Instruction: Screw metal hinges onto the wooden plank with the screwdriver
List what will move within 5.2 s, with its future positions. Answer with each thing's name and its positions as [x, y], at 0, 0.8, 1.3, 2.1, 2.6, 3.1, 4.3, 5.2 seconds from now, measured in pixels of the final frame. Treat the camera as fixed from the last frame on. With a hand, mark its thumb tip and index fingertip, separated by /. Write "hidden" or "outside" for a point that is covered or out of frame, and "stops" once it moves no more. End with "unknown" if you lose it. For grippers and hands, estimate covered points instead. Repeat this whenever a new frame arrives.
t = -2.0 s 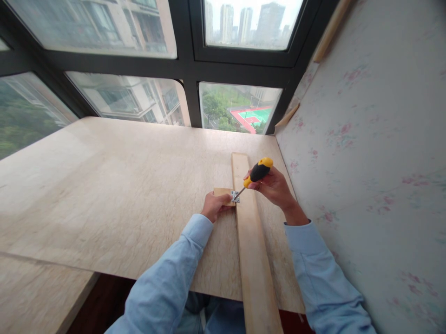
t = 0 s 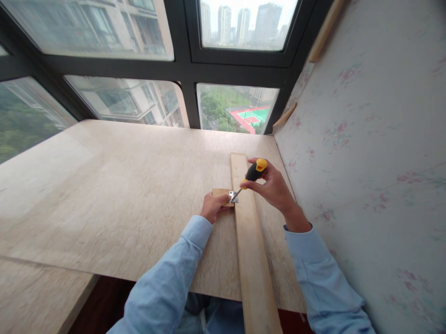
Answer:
right hand: [242, 184]/[248, 162] [246, 189]/[246, 162] [246, 186]/[246, 160] [239, 184]/[246, 157] [236, 188]/[244, 157] [235, 185]/[245, 159] [240, 188]/[238, 171] [241, 186]/[240, 166]

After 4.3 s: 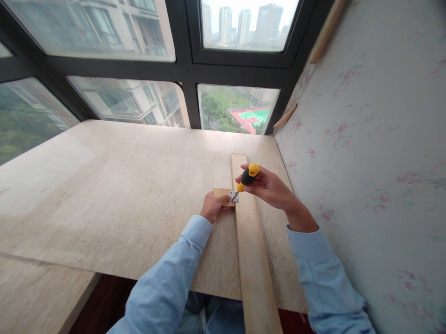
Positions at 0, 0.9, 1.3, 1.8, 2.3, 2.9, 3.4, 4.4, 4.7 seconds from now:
yellow and black screwdriver: [246, 179] [249, 178] [263, 166] [251, 171] [249, 175] [251, 172] stops
right hand: [241, 188]/[239, 171] [242, 187]/[241, 166] [249, 171]/[258, 162] [244, 176]/[249, 162] [243, 180]/[245, 164] [244, 177]/[251, 156] [243, 177]/[248, 156] [244, 178]/[247, 157] [240, 176]/[246, 161]

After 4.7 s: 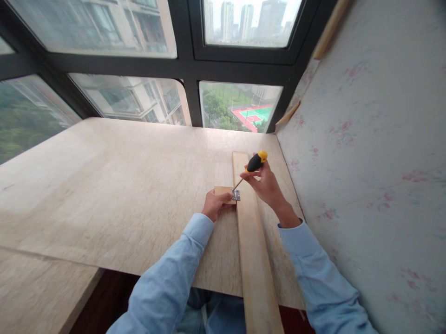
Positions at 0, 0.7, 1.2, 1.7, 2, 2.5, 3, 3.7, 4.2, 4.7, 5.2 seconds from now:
yellow and black screwdriver: [252, 167] [250, 169] [256, 165] [253, 167] [253, 170] [257, 168] [261, 169] [257, 168] [288, 161] [276, 171] [260, 188]
left hand: [234, 194]/[230, 190] [234, 195]/[229, 190] [234, 195]/[229, 190] [233, 194]/[230, 190] [233, 194]/[230, 190] [233, 194]/[229, 190] [233, 194]/[230, 190] [232, 194]/[229, 190] [233, 193]/[229, 190] [221, 193]/[217, 189] [212, 200]/[211, 194]
right hand: [241, 174]/[248, 159] [242, 176]/[244, 161] [247, 171]/[252, 165] [244, 174]/[248, 166] [246, 177]/[246, 162] [244, 171]/[254, 160] [244, 174]/[256, 159] [250, 172]/[255, 154] [274, 158]/[285, 148] [263, 170]/[275, 168] [250, 177]/[256, 172]

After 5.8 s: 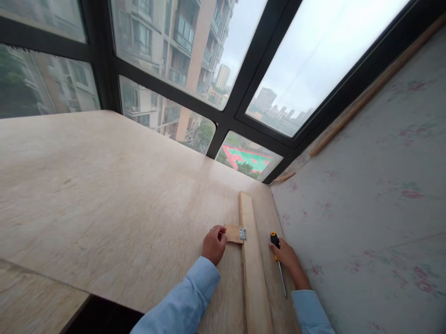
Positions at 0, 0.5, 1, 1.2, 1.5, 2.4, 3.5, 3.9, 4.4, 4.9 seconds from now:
long wooden plank: [254, 266] [254, 266] [254, 266] [254, 266] [254, 266] [257, 277] [260, 284] stops
small wooden block: [234, 234] [234, 234] [234, 234] [235, 232] [241, 228] [256, 235] [262, 239] [265, 238] [261, 229] [244, 231]
metal hinge: [243, 234] [243, 234] [243, 234] [243, 234] [249, 233] [247, 233] [252, 234] stops
left hand: [222, 235]/[226, 233] [222, 235]/[225, 232] [231, 249]/[229, 222] [229, 247]/[230, 219] [236, 237]/[237, 211] [250, 244]/[243, 229] [263, 254]/[254, 237] [264, 252]/[252, 237] [262, 252]/[251, 237] [263, 252]/[256, 241]
right hand: [272, 242]/[273, 244] [276, 277]/[277, 266] [277, 316]/[272, 302] [274, 314]/[268, 298] [263, 295]/[260, 279] [266, 275]/[264, 262] [270, 260]/[268, 252] [268, 259]/[270, 247] [258, 252]/[260, 229] [250, 255]/[249, 237]

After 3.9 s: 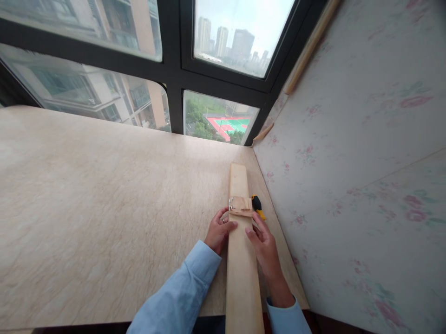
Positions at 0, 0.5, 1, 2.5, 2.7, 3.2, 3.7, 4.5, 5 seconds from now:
long wooden plank: [242, 251] [241, 255] [241, 256] [255, 251] [253, 255] [251, 254] [251, 253] stops
small wooden block: [241, 207] [228, 202] [216, 207] [223, 222] [223, 230] [223, 233] stops
metal hinge: [231, 204] [230, 205] [228, 205] [236, 218] [233, 223] stops
left hand: [240, 223]/[231, 208] [237, 223]/[229, 209] [238, 223]/[234, 212] [222, 207]/[217, 201] [227, 213]/[223, 207] [230, 218]/[227, 217] stops
right hand: [247, 227]/[251, 212] [230, 226]/[228, 202] [225, 230]/[221, 212] [257, 251]/[256, 229] [256, 258]/[255, 234] [254, 257]/[254, 234] stops

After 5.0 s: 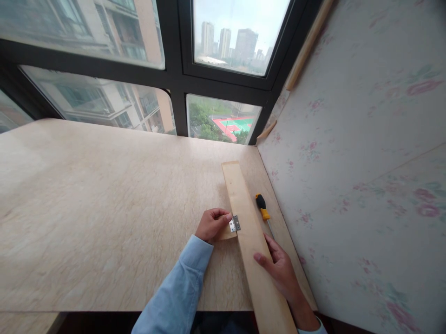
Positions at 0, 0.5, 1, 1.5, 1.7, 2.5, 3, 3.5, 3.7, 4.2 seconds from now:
small wooden block: [226, 232] [228, 223] [228, 212] stops
metal hinge: [235, 224] [238, 218] [239, 211] stops
left hand: [234, 216]/[231, 217] [230, 214]/[224, 206] [228, 216]/[218, 200] [226, 216]/[221, 201] [227, 217]/[221, 202] [225, 217]/[223, 203] [223, 215]/[220, 203] stops
right hand: [256, 253]/[257, 232] [258, 246]/[259, 229] [256, 233]/[258, 221] [254, 232]/[255, 221] [254, 233]/[253, 223] [264, 254]/[258, 242] unknown

